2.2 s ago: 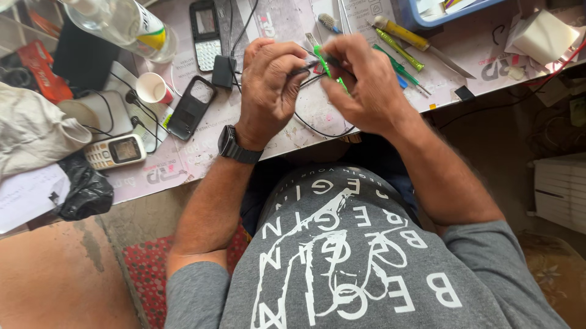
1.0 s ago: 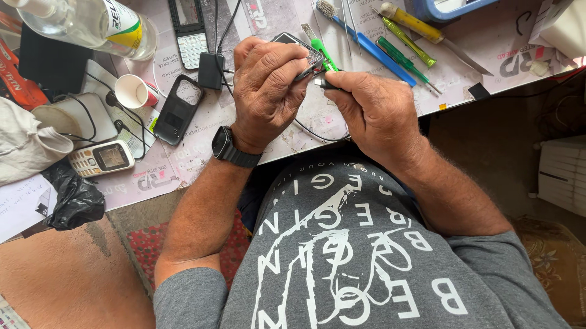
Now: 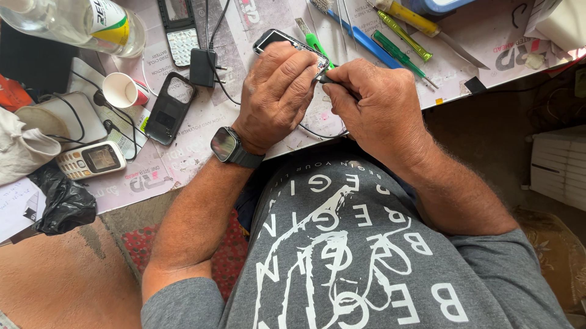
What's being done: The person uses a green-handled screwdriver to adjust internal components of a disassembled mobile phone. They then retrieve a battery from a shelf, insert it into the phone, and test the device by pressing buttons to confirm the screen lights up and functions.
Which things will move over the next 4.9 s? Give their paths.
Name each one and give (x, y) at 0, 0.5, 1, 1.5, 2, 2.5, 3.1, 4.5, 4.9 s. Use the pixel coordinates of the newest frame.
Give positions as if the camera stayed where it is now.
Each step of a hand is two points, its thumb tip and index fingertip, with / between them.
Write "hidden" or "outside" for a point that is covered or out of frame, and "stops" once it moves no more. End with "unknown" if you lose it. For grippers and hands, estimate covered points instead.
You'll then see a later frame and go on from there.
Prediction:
disassembled black keypad phone: (291, 49) (285, 46) (279, 20) (303, 5) outside outside outside outside outside
black charger cable: (315, 133) (307, 131) (299, 104) (327, 86) (356, 79) (371, 68) (391, 52) (416, 0) (416, 0)
left hand: (318, 78)/(319, 65) (308, 76)/(314, 63) (305, 53)/(311, 36) (330, 39)/(336, 21) (353, 33)/(362, 13) (365, 23)/(375, 0) (385, 9)/outside outside outside
right hand: (325, 85)/(333, 79) (318, 81)/(325, 79) (313, 55)/(321, 55) (335, 41)/(346, 40) (364, 33)/(375, 30) (375, 24)/(389, 20) (393, 9)/(404, 11) outside outside

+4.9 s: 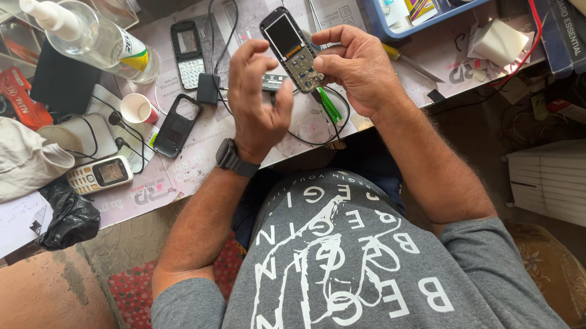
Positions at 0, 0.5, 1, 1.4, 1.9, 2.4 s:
left hand: (286, 78)/(276, 60) (270, 64)/(256, 59) (291, 100)/(284, 99) (291, 126)/(279, 134) (286, 120)/(267, 131) (302, 152)/(286, 167)
right hand: (316, 61)/(316, 38) (319, 54)/(317, 37) (310, 54)/(313, 44) (347, 62)/(359, 53) (352, 76)/(351, 65) (367, 76)/(380, 47)

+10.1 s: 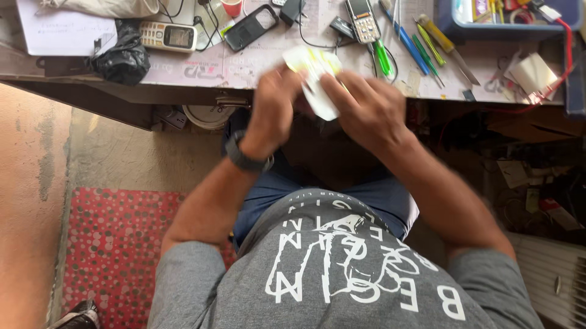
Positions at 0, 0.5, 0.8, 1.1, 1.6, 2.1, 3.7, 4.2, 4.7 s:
disassembled black keypad phone: (363, 16) (363, 16) (363, 16) (363, 16) (363, 16) (363, 16) hidden (363, 3) (401, 18)
white Target battery pouch: (313, 80) (290, 63) (297, 71) (302, 77) (292, 36) (306, 41) (244, 30) stops
red phone battery: hidden hidden hidden hidden hidden (311, 53) (410, 77) (413, 83) (417, 67)
left hand: (300, 75)/(313, 80) (285, 34)/(293, 44) (296, 47)/(303, 52) (308, 48)/(308, 63) (317, 51)/(302, 71) (288, 38)/(291, 27) outside/(345, 6) (371, 3)/(350, 15) (371, 15)/(392, 9)
right hand: (338, 96)/(325, 79) (300, 58)/(294, 41) (298, 67)/(306, 53) (310, 64)/(316, 67) (321, 57)/(320, 53) (331, 60)/(331, 45) (425, 73)/(425, 68) (413, 92)/(420, 73) (416, 78)/(427, 66)

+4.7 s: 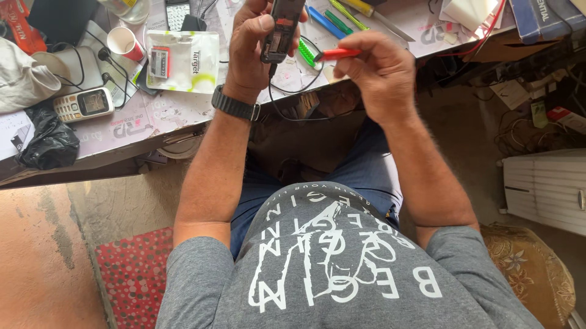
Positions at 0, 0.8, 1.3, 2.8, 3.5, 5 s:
disassembled black keypad phone: (283, 26) (266, 12) (254, 2) outside outside outside
red phone battery: (337, 55) (274, 32) (260, 24) hidden hidden hidden
left hand: (266, 21)/(289, 3) (252, 13)/(280, 0) (246, 5)/outside outside (274, 3)/outside (286, 16)/outside
right hand: (341, 66)/(345, 52) (282, 30)/(290, 15) (266, 22)/(272, 10) outside (309, 11)/outside (317, 21)/(315, 14)

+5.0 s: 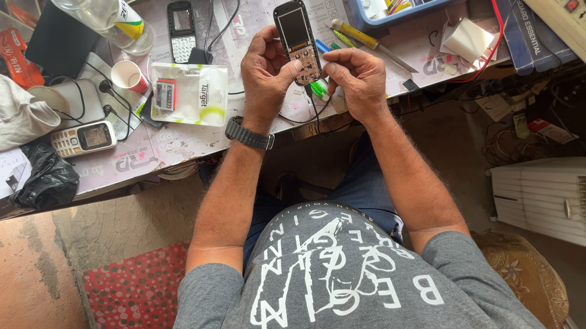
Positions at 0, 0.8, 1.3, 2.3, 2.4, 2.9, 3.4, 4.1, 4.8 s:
disassembled black keypad phone: (298, 43) (303, 50) (308, 55) (306, 51) (305, 55) (306, 64) (314, 73) (318, 72) (313, 55)
left hand: (298, 62)/(285, 27) (304, 64)/(290, 33) (308, 69)/(296, 39) (304, 70)/(293, 32) (303, 72)/(292, 37) (304, 76)/(289, 40) (308, 72)/(298, 61) (313, 74)/(305, 64) (314, 70)/(301, 36)
right hand: (328, 65)/(324, 57) (333, 68)/(330, 61) (337, 72)/(334, 65) (335, 72)/(332, 62) (335, 75)/(331, 64) (334, 77)/(329, 68) stops

